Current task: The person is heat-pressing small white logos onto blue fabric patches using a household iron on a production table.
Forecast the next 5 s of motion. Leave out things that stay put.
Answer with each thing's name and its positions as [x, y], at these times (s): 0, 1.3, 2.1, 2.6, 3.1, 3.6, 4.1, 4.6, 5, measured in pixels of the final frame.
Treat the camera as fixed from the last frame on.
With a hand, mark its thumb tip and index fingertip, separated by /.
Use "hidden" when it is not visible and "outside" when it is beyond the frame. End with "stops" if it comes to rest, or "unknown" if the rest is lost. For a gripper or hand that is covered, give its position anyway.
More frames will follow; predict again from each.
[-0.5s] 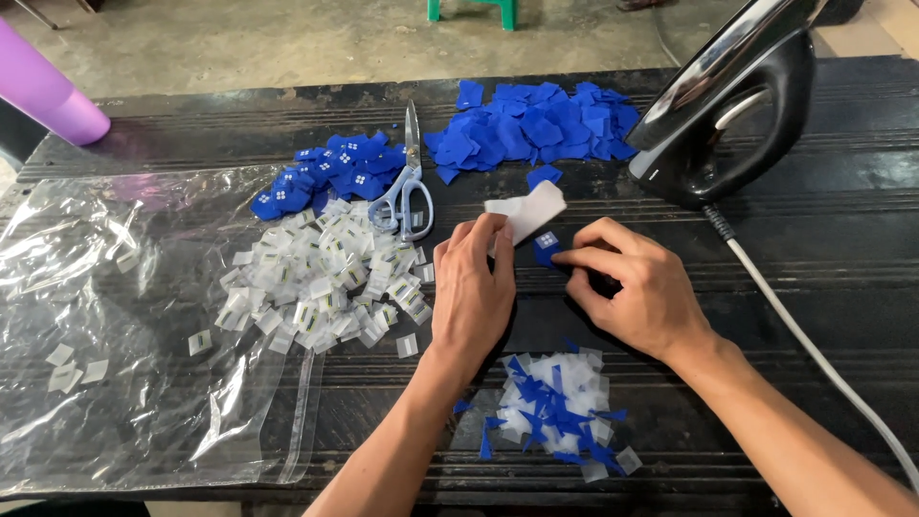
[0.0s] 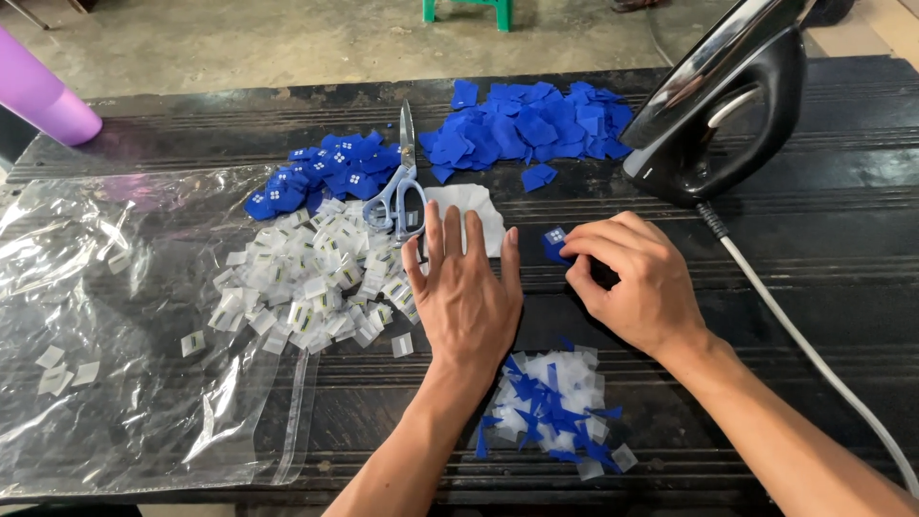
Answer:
white pressing cloth: [462, 218] [445, 210] stops
blue patch with white logo: [556, 244] [551, 236] [548, 232] [548, 242] [549, 244] [539, 237] [539, 237] [543, 230] [536, 233]
clear logo backing film: [554, 236] [551, 232] [548, 229] [549, 229] [552, 230] [557, 311] [558, 371] hidden hidden
left hand: [517, 231]/[476, 221] [537, 251]/[536, 197] [535, 242]/[532, 198] [536, 242]/[531, 198] [533, 240]/[530, 198] [521, 234]/[518, 205] [521, 233]/[518, 205] [530, 240]/[534, 227] [525, 234]/[523, 210]
right hand: [581, 252]/[564, 254] [551, 248]/[550, 219] [551, 247]/[553, 233] [551, 236]/[552, 233] [557, 228]/[555, 226] [561, 314]/[567, 309] [561, 378]/[553, 363] [532, 243]/[536, 197] [546, 236]/[544, 203]

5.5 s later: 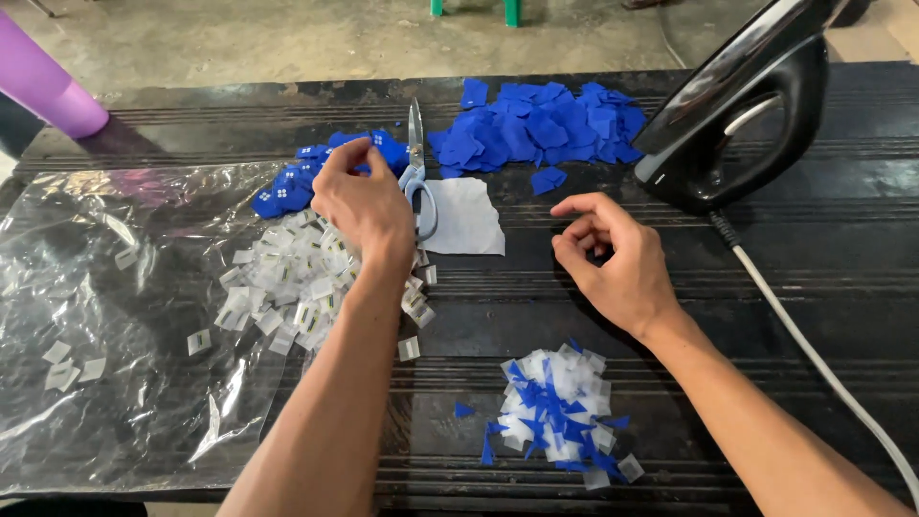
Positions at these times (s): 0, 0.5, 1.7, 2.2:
plain blue fabric patch: [547, 180] [547, 180] [542, 196] [540, 204]
left hand: [377, 157]/[376, 147] [521, 226]/[533, 207] [525, 242]/[538, 213] [520, 238]/[535, 223]
right hand: [557, 242]/[554, 216] [557, 240]/[553, 219] [554, 198]/[554, 196] [583, 379]/[559, 362]

